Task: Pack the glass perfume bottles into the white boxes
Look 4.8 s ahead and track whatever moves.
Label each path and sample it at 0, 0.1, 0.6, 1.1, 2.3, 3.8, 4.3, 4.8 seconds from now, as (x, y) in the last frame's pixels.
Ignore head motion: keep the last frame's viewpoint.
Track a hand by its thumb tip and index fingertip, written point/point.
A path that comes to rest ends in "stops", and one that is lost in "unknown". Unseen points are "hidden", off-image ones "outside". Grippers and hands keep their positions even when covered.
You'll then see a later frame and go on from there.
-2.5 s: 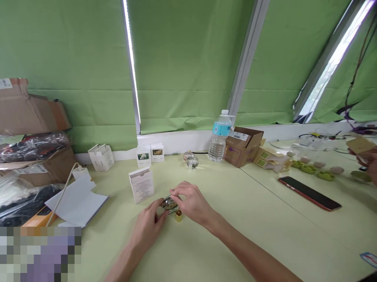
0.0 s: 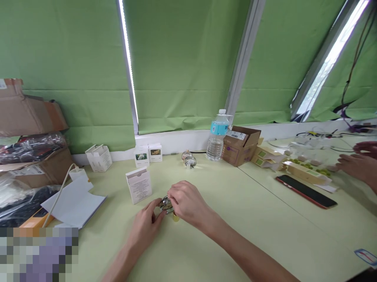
round glass perfume bottle with gold top: (166, 205) (165, 205) (167, 205) (167, 205) (167, 203) (168, 206) (169, 206) (177, 186)
gold perfume cap: (176, 217) (176, 217) (176, 217) (176, 217) (176, 206) (170, 195) (171, 198) (188, 186)
white perfume box with yellow picture: (139, 186) (139, 186) (139, 186) (139, 186) (139, 186) (139, 186) (139, 186) (154, 192)
left hand: (164, 211)/(164, 204) (164, 211)/(164, 204) (163, 211)/(164, 204) (163, 211)/(164, 204) (163, 210)/(163, 203) (164, 213)/(165, 204) (137, 193)/(125, 181) (147, 202)/(146, 188)
right hand: (174, 196)/(171, 203) (174, 197)/(172, 204) (172, 195)/(170, 203) (172, 196)/(170, 201) (176, 206)/(175, 208) (169, 206)/(169, 189) (170, 209)/(173, 205) (181, 192)/(182, 185)

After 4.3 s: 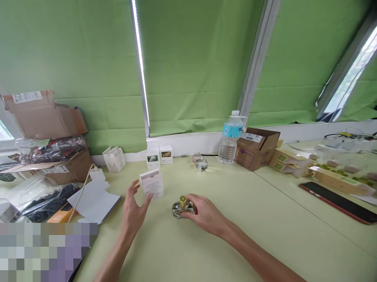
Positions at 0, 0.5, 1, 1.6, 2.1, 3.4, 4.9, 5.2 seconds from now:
round glass perfume bottle with gold top: (181, 209) (189, 189) (190, 192) (191, 192) (183, 203) (181, 206) hidden hidden
gold perfume cap: (183, 201) (201, 190) (206, 194) (207, 194) (198, 205) (189, 207) hidden hidden
white perfume box with yellow picture: (152, 185) (166, 194) (168, 196) (169, 199) (171, 200) (172, 205) (170, 199) (174, 205)
left hand: (150, 194)/(139, 182) (159, 203)/(158, 190) (162, 206)/(164, 193) (164, 208)/(165, 194) (164, 209)/(165, 195) (163, 211)/(168, 199) (161, 209)/(164, 195) (166, 213)/(169, 199)
right hand: (182, 212)/(185, 208) (194, 196)/(194, 188) (198, 199)/(197, 186) (199, 198)/(198, 185) (193, 207)/(190, 194) (189, 214)/(183, 201) stops

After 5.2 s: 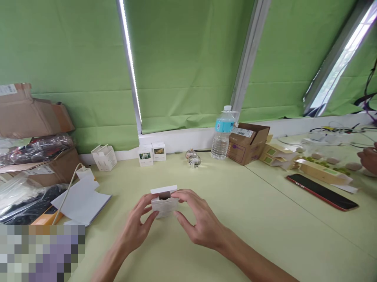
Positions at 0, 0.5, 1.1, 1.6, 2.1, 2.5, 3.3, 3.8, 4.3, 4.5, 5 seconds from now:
white perfume box with yellow picture: (164, 203) (165, 202) (166, 206) (168, 206) (168, 206) (168, 207) (168, 207) (166, 207) (167, 207) (169, 201) (168, 163)
left hand: (156, 211)/(160, 196) (156, 197)/(159, 190) (156, 198)/(159, 195) (158, 205)/(162, 194) (157, 204)/(162, 196) (157, 204)/(163, 196) (157, 207)/(163, 196) (161, 207)/(162, 197) (164, 207)/(163, 197) (155, 200)/(158, 197) (151, 198)/(154, 203)
right hand: (179, 213)/(172, 198) (178, 205)/(170, 186) (178, 205)/(176, 190) (179, 201)/(172, 192) (181, 200)/(173, 192) (181, 199)/(172, 193) (181, 201)/(172, 194) (173, 211)/(172, 184) (170, 218)/(170, 203) (173, 207)/(175, 196) (170, 165)/(173, 161)

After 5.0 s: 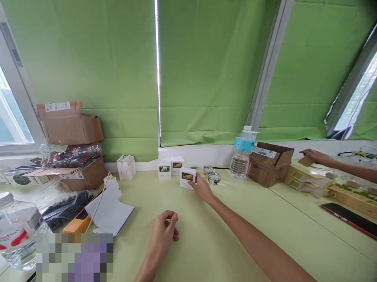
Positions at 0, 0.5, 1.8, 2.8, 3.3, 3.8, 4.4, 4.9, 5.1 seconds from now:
white perfume box with yellow picture: (188, 178) (177, 170) stops
white perfume box with printed text: (128, 168) (128, 168) (127, 168) (182, 199) (182, 208) stops
white folded cardboard insert: (110, 210) (110, 210) (110, 210) (110, 210) (110, 210) (110, 210) (118, 202) (167, 188) (182, 202)
left hand: (178, 214)/(179, 220) (177, 211)/(178, 221) (136, 206)/(150, 218) (173, 214)/(164, 203) (177, 221)/(177, 210) (138, 209)/(137, 202) (135, 206)/(135, 210) (161, 222)/(166, 219) (187, 239)/(196, 235)
right hand: (190, 181)/(192, 176) (179, 179)/(181, 173) (123, 173)/(124, 168) (190, 213)/(181, 206) (186, 245)/(179, 246) (183, 255)/(177, 261) (184, 256)/(178, 263) (188, 252)/(182, 222) (203, 247)/(188, 214)

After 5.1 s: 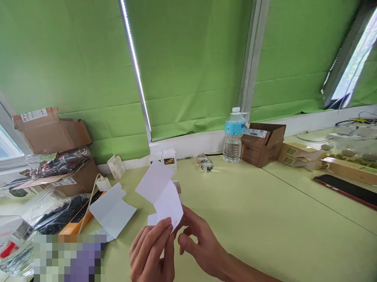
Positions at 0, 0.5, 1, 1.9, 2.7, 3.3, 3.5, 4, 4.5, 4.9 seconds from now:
white perfume box with printed text: (177, 188) (177, 188) (177, 188) (177, 188) (181, 222) (183, 222) (183, 222) (182, 221) (179, 217) (180, 216)
white folded cardboard insert: (161, 196) (167, 211) (174, 212) (181, 218) (189, 193) (186, 199) (186, 201) (181, 203) (177, 206) (178, 205)
left hand: (166, 231)/(173, 227) (177, 234)/(185, 222) (134, 246)/(129, 208) (156, 214)/(161, 207) (174, 218)/(173, 203) (173, 221)/(171, 207) (172, 221)/(171, 207) (173, 220)/(168, 202) (172, 220)/(166, 199) (172, 220)/(161, 195)
right hand: (178, 238)/(168, 207) (181, 227)/(179, 230) (191, 206)/(185, 212) (184, 210)/(183, 209) (200, 186)/(197, 187) (192, 200)/(190, 184) (198, 197)/(192, 184) (190, 200)/(185, 188) (188, 205)/(182, 205) (188, 209)/(181, 200)

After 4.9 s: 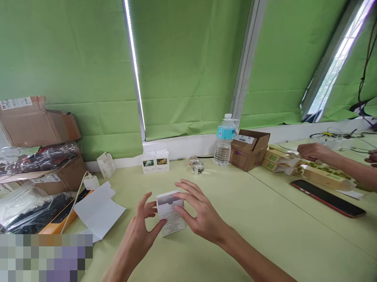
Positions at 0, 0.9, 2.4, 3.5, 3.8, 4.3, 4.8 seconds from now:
white perfume box with printed text: (171, 215) (156, 195) stops
white folded cardboard insert: (170, 204) (155, 187) stops
round glass perfume bottle with silver top: (198, 167) (199, 167) (191, 198) (190, 203) (189, 204) stops
left hand: (162, 219)/(152, 195) (154, 209)/(150, 200) (173, 225)/(172, 215) (186, 208)/(183, 204) stops
right hand: (179, 208)/(173, 199) (204, 169)/(204, 162) (197, 203)/(194, 198) (193, 192)/(189, 190) (192, 194)/(187, 195) (191, 195)/(187, 198) (191, 195)/(190, 202)

